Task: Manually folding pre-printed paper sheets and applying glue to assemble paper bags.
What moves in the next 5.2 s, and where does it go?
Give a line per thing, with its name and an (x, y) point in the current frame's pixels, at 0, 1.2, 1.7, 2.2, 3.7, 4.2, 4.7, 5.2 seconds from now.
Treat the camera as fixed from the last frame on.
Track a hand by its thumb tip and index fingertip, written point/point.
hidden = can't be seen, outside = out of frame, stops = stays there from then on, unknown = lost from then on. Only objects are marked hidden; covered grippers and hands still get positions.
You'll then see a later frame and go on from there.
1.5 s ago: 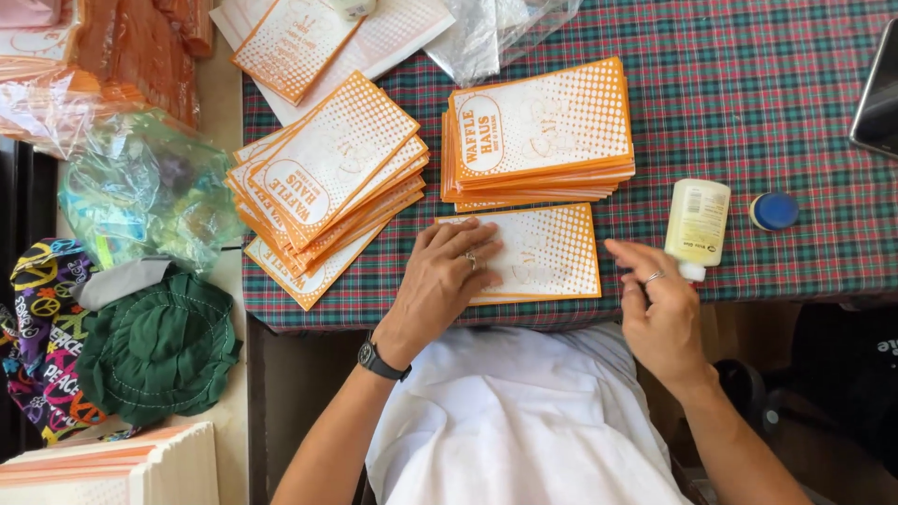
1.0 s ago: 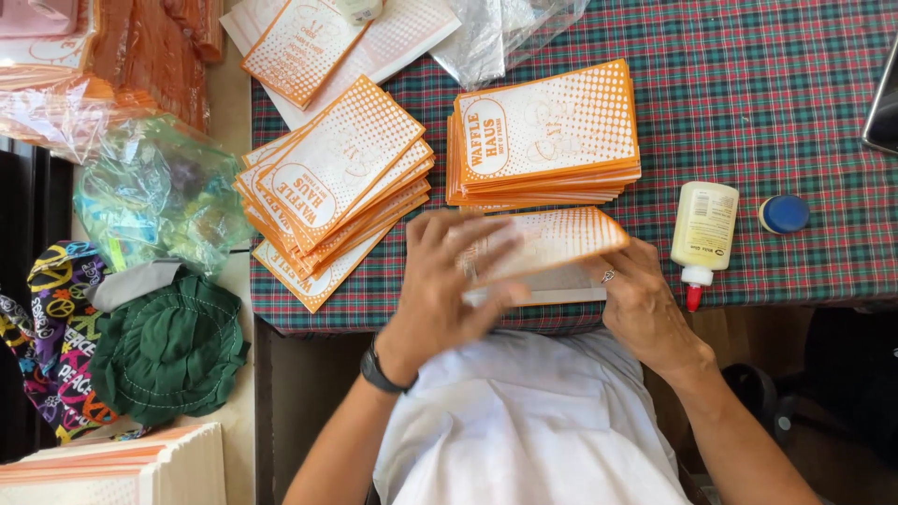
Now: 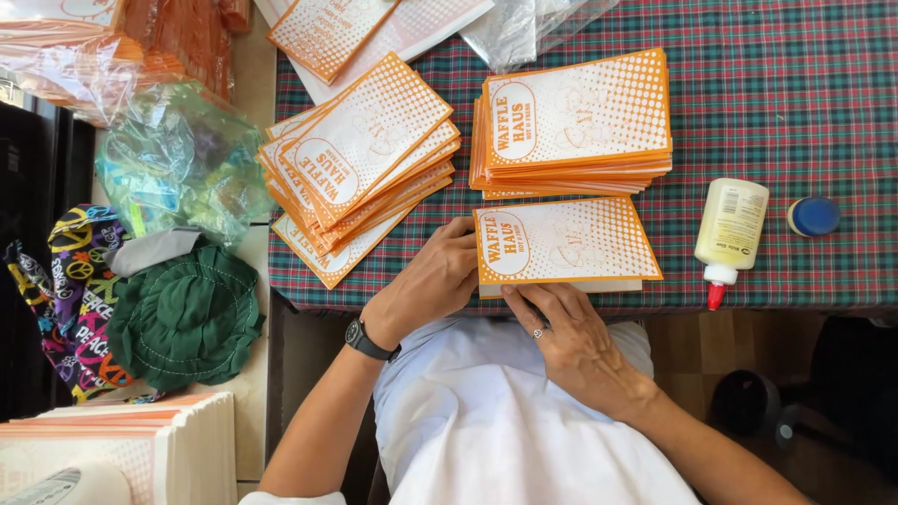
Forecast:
glue bottle with red nozzle: (731, 227) (731, 227) (731, 227) (731, 227) (731, 227) (731, 227) (731, 227) (749, 221)
orange and white printed paper bag: (564, 243) (566, 245) (565, 247) (565, 247) (561, 245) (569, 245) (547, 238) (544, 215)
left hand: (494, 267)/(505, 266) (510, 305)/(507, 265) (509, 304)/(506, 268) (509, 305)/(507, 265) (504, 307)/(514, 199) (508, 256)/(534, 222) (581, 258)/(574, 205) (600, 281)/(585, 210)
right hand: (529, 317)/(501, 290) (540, 317)/(507, 294) (615, 319)/(584, 290) (630, 325)/(584, 295) (618, 316)/(603, 297) (587, 316)/(574, 291) (731, 243)/(772, 208) (731, 239)/(775, 216)

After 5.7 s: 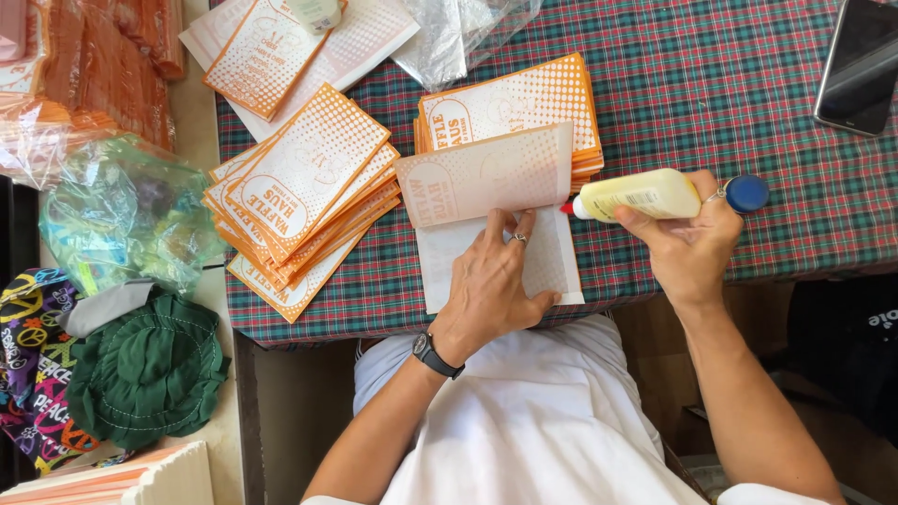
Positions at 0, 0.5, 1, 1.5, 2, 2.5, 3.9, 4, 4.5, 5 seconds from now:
glue bottle with red nozzle: (638, 196) (648, 255) (684, 267) (653, 273) (510, 297) (655, 224) (666, 211) stops
orange and white printed paper bag: (494, 224) (492, 223) (491, 225) (490, 223) (488, 223) (487, 226) (495, 256) stops
left hand: (555, 300)/(531, 214) (557, 308)/(530, 212) (571, 310)/(529, 218) (537, 291)/(526, 222) (498, 228)/(503, 266) (540, 277)/(522, 269) (458, 307)/(462, 293) (457, 308)/(462, 295) (452, 311)/(457, 299) (456, 313)/(457, 301)
right hand: (618, 208)/(658, 192) (632, 272)/(655, 252) (674, 285)/(708, 254) (639, 286)/(672, 267) (492, 315)/(512, 288) (667, 228)/(692, 201) (573, 289)/(557, 283) (573, 290)/(558, 283) (570, 289)/(563, 290) (591, 282)/(574, 287)

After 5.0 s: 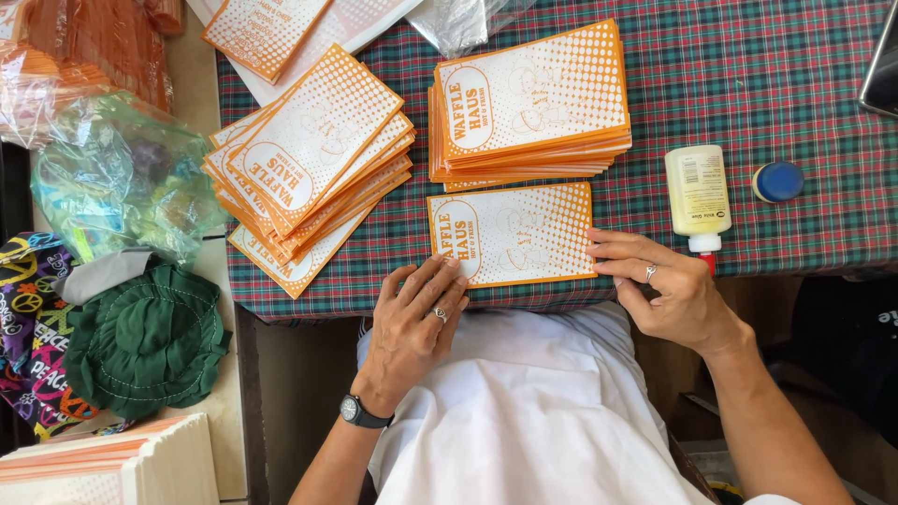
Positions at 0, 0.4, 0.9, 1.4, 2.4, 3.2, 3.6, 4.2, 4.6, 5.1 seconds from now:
orange and white printed paper bag: (511, 234) (511, 235) (513, 242) (507, 240) (504, 245) (321, 129) (324, 140) stops
orange and white printed paper bag: (533, 91) (533, 91) (533, 91) (533, 91) (533, 91) (526, 242) (531, 241) (534, 240) (531, 238) (539, 230)
left hand: (466, 294)/(468, 281) (465, 296)/(468, 281) (461, 297)/(462, 282) (559, 233)/(551, 190) (507, 327)/(457, 208) (381, 195)/(337, 145) (505, 286)/(494, 241) (497, 289)/(495, 266) (487, 246)/(485, 249) (462, 260)/(480, 245)
right hand: (609, 267)/(592, 271) (579, 259)/(567, 247) (576, 285)/(568, 208) (576, 287)/(569, 203) (580, 220)/(584, 193) (569, 288)/(569, 254) (634, 275)/(614, 222) (657, 255)/(633, 232) (615, 246)/(564, 228) (608, 259)/(567, 236)

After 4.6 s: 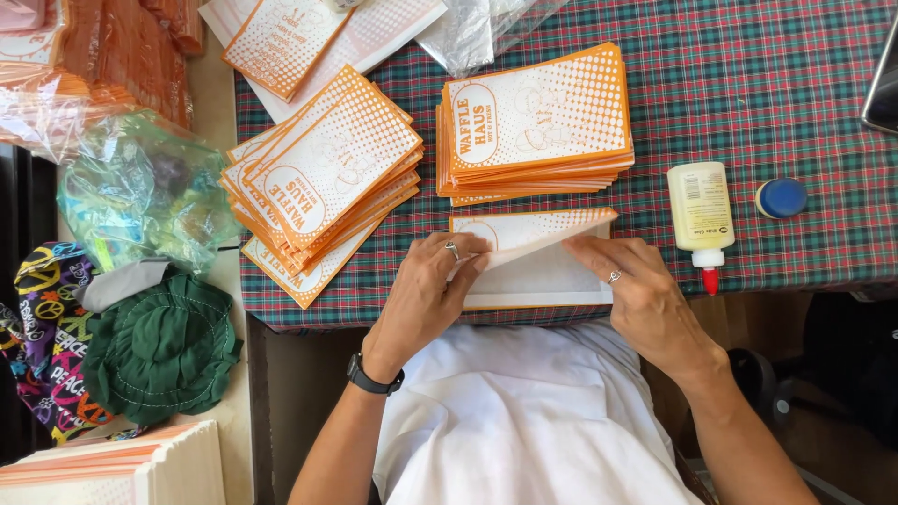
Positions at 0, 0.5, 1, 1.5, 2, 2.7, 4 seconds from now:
left hand: (490, 259)/(488, 262) (466, 273)/(484, 259) (463, 267)/(467, 268) (470, 281)/(461, 267) (477, 300)/(462, 267) (476, 305)/(471, 257) (477, 308)/(473, 251)
right hand: (616, 261)/(565, 243) (609, 274)/(569, 250) (509, 320)/(478, 303) (509, 321)/(472, 296) (512, 321)/(472, 300) (580, 318)/(542, 294) (559, 308)/(504, 289)

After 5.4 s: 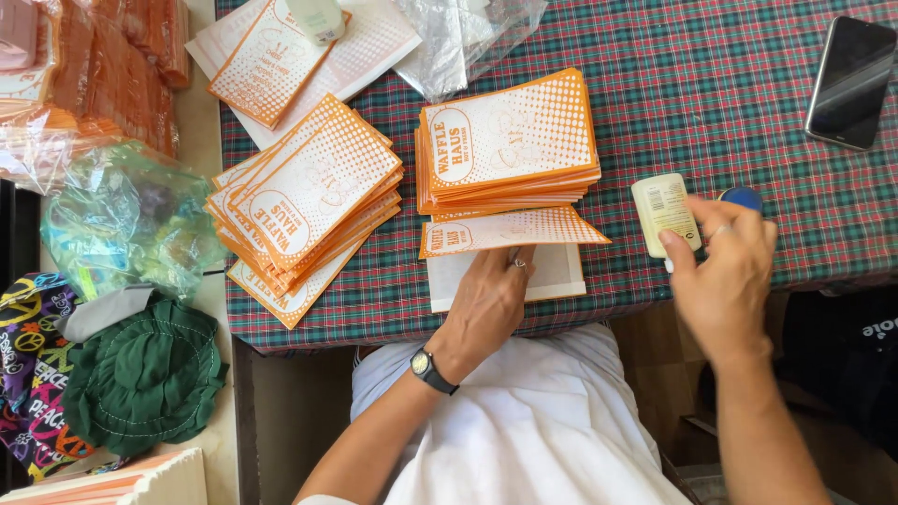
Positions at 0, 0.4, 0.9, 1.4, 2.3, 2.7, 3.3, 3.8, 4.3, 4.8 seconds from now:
glue bottle with red nozzle: (665, 217) (700, 214) (647, 222) (646, 222) (600, 283) (496, 299) (674, 237) stops
orange and white printed paper bag: (508, 244) (504, 214) (499, 216) (499, 217) (499, 221) (495, 215) (503, 256) stops
left hand: (523, 261)/(531, 246) (555, 262)/(541, 204) (558, 283)/(542, 205) (555, 284)/(540, 209) (541, 240)/(538, 222) (510, 197)/(529, 241) (540, 359)/(539, 350) (462, 308)/(469, 300) stops
right hand: (666, 234)/(689, 201) (674, 230)/(710, 195) (626, 233)/(663, 211) (625, 234)/(657, 209) (576, 299)/(606, 271) (471, 319)/(487, 284) (674, 230)/(696, 214) (576, 286)/(564, 289) stops

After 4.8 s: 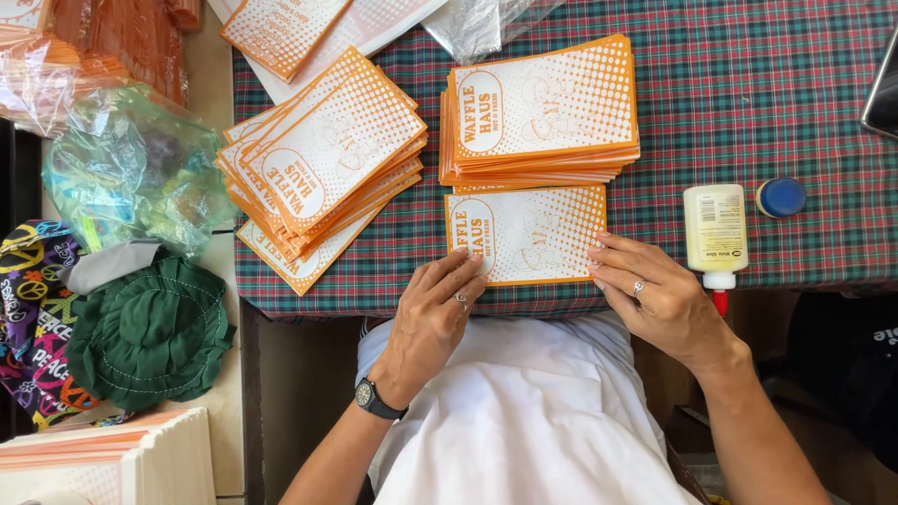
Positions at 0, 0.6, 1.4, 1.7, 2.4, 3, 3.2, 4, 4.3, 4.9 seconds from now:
orange and white printed paper bag: (528, 236) (527, 235) (526, 237) (529, 237) (460, 280) (328, 132) stops
orange and white printed paper bag: (544, 98) (544, 98) (544, 98) (544, 98) (545, 123) (528, 241) (532, 240) (546, 230) (549, 229) (545, 237)
left hand: (473, 288)/(486, 280) (503, 284)/(481, 279) (478, 233)/(451, 192) (535, 288)/(454, 193) (464, 297)/(481, 259) (482, 250)/(488, 217) (505, 275)/(508, 231) (549, 333)/(533, 299) (486, 253)/(497, 240) (478, 266)/(489, 256)
right hand: (597, 274)/(587, 272) (601, 276)/(593, 195) (602, 278)/(595, 192) (617, 297)/(600, 194) (600, 161)/(578, 152) (626, 276)/(614, 228) (634, 273)/(613, 222) (624, 247)/(592, 248) (606, 268)/(576, 252) (508, 320)/(483, 296)

